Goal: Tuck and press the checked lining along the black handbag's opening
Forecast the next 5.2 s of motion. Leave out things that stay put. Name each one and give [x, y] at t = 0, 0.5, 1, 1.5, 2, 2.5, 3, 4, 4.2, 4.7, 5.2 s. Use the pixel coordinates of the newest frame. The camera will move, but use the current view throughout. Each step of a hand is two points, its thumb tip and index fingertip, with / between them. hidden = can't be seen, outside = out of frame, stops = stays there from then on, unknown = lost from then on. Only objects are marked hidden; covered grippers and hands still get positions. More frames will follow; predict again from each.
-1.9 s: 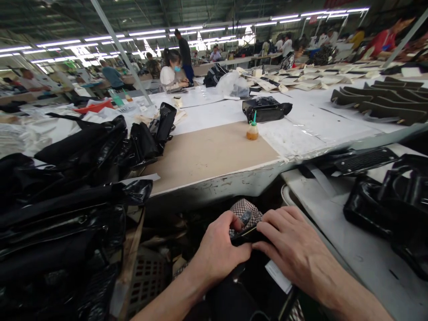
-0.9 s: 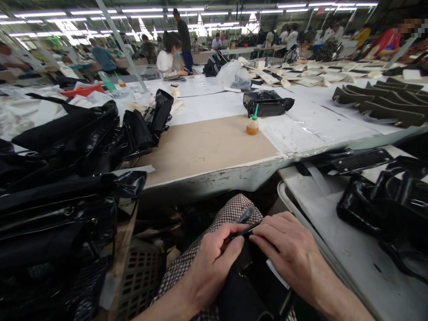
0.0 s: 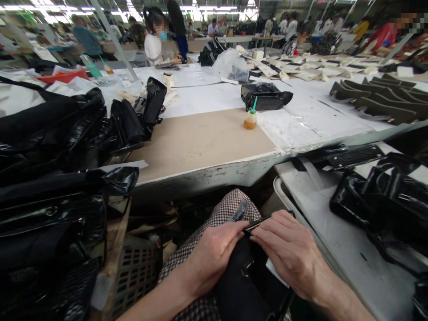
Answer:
black handbag: [251, 281] [251, 287] [248, 287] [253, 295] [254, 293] [254, 275] [252, 257] [253, 256] [252, 259] [254, 263] [250, 258]
left hand: [242, 233]/[252, 225] [244, 241]/[255, 230] [248, 242]/[253, 222] [240, 248]/[250, 235] [261, 257]/[242, 244] [248, 238]/[238, 241] [240, 226]/[238, 233] [246, 227]/[236, 234] [260, 222]/[248, 218] [239, 221]/[233, 237] [238, 219]/[231, 234]
right hand: [258, 235]/[250, 243] [259, 231]/[256, 240] [258, 229]/[254, 240] [259, 236]/[253, 246] [263, 239]/[261, 251] [271, 241]/[277, 244] [272, 215]/[275, 222] [268, 210]/[271, 218] [267, 212]/[268, 219] [256, 218]/[258, 222] [266, 217]/[258, 214]

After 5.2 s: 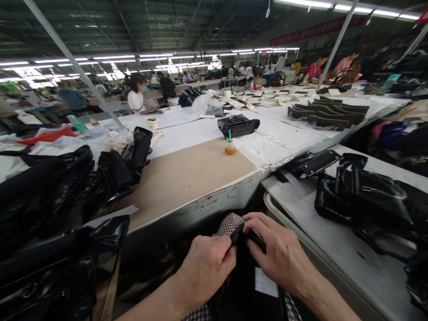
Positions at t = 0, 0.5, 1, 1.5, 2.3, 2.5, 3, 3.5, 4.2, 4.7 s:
black handbag: [246, 284] [241, 278] [239, 276] [240, 279] [233, 293] [228, 294] outside outside outside [250, 319]
left hand: [231, 247]/[226, 263] [227, 245]/[220, 263] [226, 246]/[216, 262] [226, 248]/[215, 266] [220, 227]/[231, 223] [216, 226]/[225, 225] [250, 279]/[251, 275] [263, 273]/[261, 271] [270, 283]/[262, 279] [265, 275]/[261, 275]
right hand: [254, 238]/[246, 237] [246, 233]/[242, 237] [241, 230]/[241, 236] [240, 230]/[244, 235] [258, 261]/[261, 226] [257, 314]/[261, 265] [268, 313]/[258, 274] [281, 311]/[257, 282] [278, 320]/outside [265, 282]/[252, 275]

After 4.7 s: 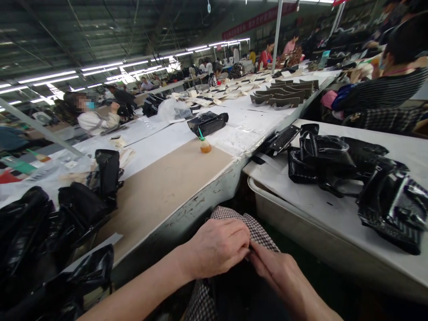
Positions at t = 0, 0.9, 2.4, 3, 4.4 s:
black handbag: [242, 290] [240, 276] [221, 266] [222, 265] [228, 271]
left hand: [248, 249]/[245, 250] [236, 227]/[235, 233] [208, 230]/[212, 221] [214, 236]/[220, 224] [222, 233]/[221, 237]
right hand: [251, 254]/[242, 254] [256, 250]/[244, 229] [236, 229]/[229, 223] [229, 235]/[228, 231] [231, 233]/[232, 233]

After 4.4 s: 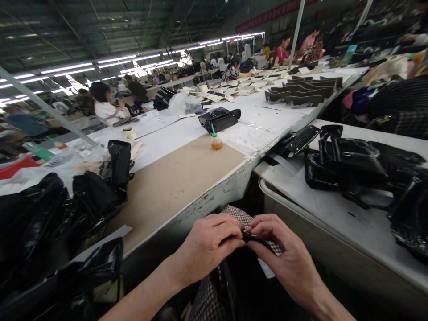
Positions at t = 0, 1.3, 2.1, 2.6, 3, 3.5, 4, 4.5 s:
black handbag: [251, 285] [257, 280] [252, 283] [252, 284] [245, 278] [239, 263] [239, 267] [247, 273]
left hand: [242, 240]/[241, 244] [242, 232]/[240, 240] [240, 239]/[244, 247] [240, 236]/[240, 245] [233, 240]/[234, 221] [226, 229]/[232, 228] [227, 232]/[228, 231] [228, 231]/[235, 232]
right hand: [252, 241]/[253, 240] [256, 239]/[244, 232] [253, 243]/[240, 230] [254, 245]/[239, 231] [242, 239]/[232, 227] [241, 226]/[232, 220] [237, 230]/[228, 227] [241, 234]/[229, 230]

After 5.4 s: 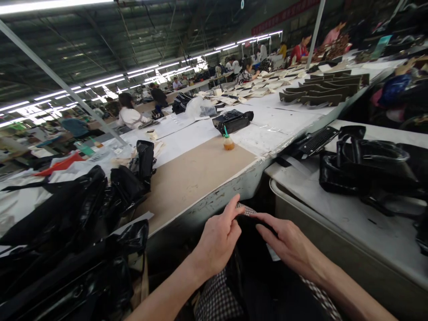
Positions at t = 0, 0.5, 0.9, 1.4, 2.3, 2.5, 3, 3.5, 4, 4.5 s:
black handbag: [262, 275] [275, 288] [311, 279] [306, 289] [297, 273] [293, 276] [276, 271] [280, 265] [288, 264] [289, 260]
left hand: [234, 222]/[241, 195] [233, 219]/[233, 195] [236, 214]/[234, 208] [295, 254]/[263, 254] [276, 249]/[265, 252] [268, 251]/[263, 256] [255, 232]/[255, 232] [268, 236]/[264, 231] [261, 226]/[265, 231] [264, 223]/[263, 230]
right hand: [259, 225]/[247, 215] [259, 217]/[252, 217] [306, 205]/[295, 208] [300, 213]/[297, 221] [285, 217]/[277, 198] [277, 226]/[261, 218] [286, 221]/[286, 224] [289, 222]/[287, 224] [288, 222]/[285, 221] [288, 219]/[285, 223]

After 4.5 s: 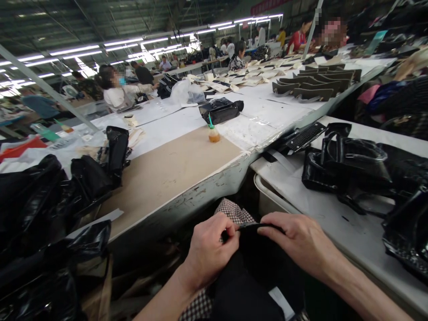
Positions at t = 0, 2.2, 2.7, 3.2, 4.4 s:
black handbag: [257, 276] hidden [265, 263] [224, 255] [233, 281]
left hand: [235, 232]/[233, 242] [198, 228]/[199, 225] [199, 258]/[220, 247] [190, 227]/[201, 213] [223, 267]/[233, 237]

